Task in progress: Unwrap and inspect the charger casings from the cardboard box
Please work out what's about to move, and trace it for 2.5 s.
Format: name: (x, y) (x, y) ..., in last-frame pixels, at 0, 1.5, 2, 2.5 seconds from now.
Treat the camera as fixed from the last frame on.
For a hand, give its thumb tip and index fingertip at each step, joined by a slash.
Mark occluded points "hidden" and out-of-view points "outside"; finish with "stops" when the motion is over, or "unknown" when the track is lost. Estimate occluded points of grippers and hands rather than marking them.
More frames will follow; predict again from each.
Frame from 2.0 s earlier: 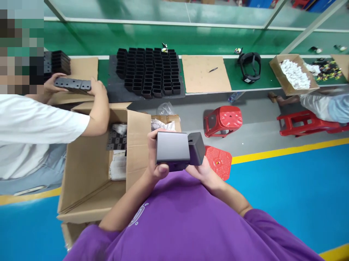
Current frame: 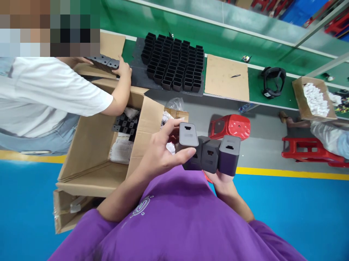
dark grey charger casing: (188, 136) (182, 130) (177, 129) (185, 135)
left hand: (197, 152)/(189, 130) (190, 153)/(185, 114) (177, 129)/(183, 115) (196, 156)/(187, 119)
right hand: (200, 164)/(199, 151) (204, 168)/(207, 150) unknown

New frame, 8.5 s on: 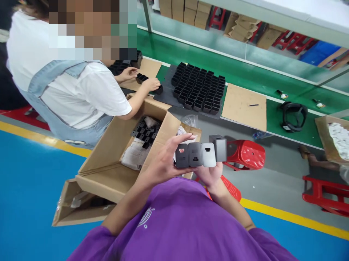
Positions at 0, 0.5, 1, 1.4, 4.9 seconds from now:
dark grey charger casing: (182, 156) (186, 158) (188, 159) (189, 159) hidden
bunch of dark grey charger casings: (204, 153) (210, 158) (212, 159) (211, 159) (208, 172)
left hand: (196, 171)/(193, 135) (199, 175)/(194, 136) (201, 177)/(200, 137) (201, 175)/(199, 136) (210, 180)/(214, 159)

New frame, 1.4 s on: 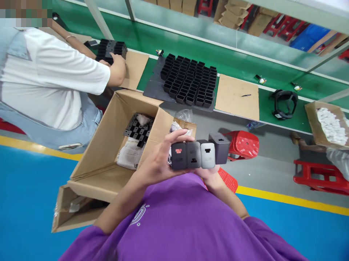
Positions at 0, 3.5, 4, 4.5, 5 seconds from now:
bunch of dark grey charger casings: (203, 154) (201, 167) (196, 173) (162, 157) (146, 152)
left hand: (193, 172)/(188, 131) (203, 175)/(206, 153) (196, 187)/(196, 158) (166, 172)/(161, 143) (124, 141)/(151, 144)

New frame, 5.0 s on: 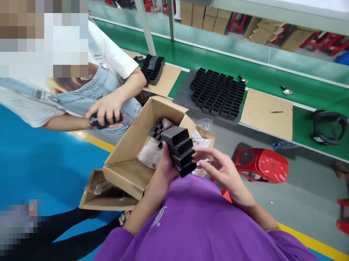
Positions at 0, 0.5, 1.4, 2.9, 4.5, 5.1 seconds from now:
bunch of dark grey charger casings: (179, 151) (192, 157) (212, 165) (245, 170) (261, 180) (257, 181)
left hand: (164, 138)/(184, 144) (177, 140)/(195, 147) (198, 143)/(216, 157) (232, 145)/(254, 168) unknown
right hand: (199, 164)/(194, 151) (196, 173)/(196, 134) (226, 153)/(214, 137) (267, 155)/(252, 147) (283, 169)/(257, 151) (273, 181)/(253, 152)

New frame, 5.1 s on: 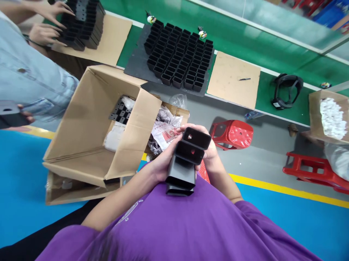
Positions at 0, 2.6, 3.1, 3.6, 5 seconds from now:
bunch of dark grey charger casings: (188, 161) hidden (170, 174) (172, 180) (175, 160)

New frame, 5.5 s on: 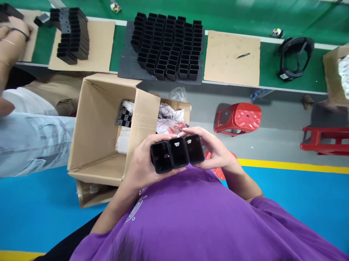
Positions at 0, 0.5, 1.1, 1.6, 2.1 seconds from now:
bunch of dark grey charger casings: (178, 153) (177, 155) (177, 155) (177, 148) (173, 141)
left hand: (183, 167)/(171, 139) (181, 169)/(171, 140) (181, 170)/(172, 141) (183, 164)/(170, 137) (180, 152)/(162, 129)
right hand: (191, 166)/(183, 131) (191, 167)/(181, 134) (191, 168)/(182, 136) (187, 162)/(194, 131) (186, 147)/(181, 138)

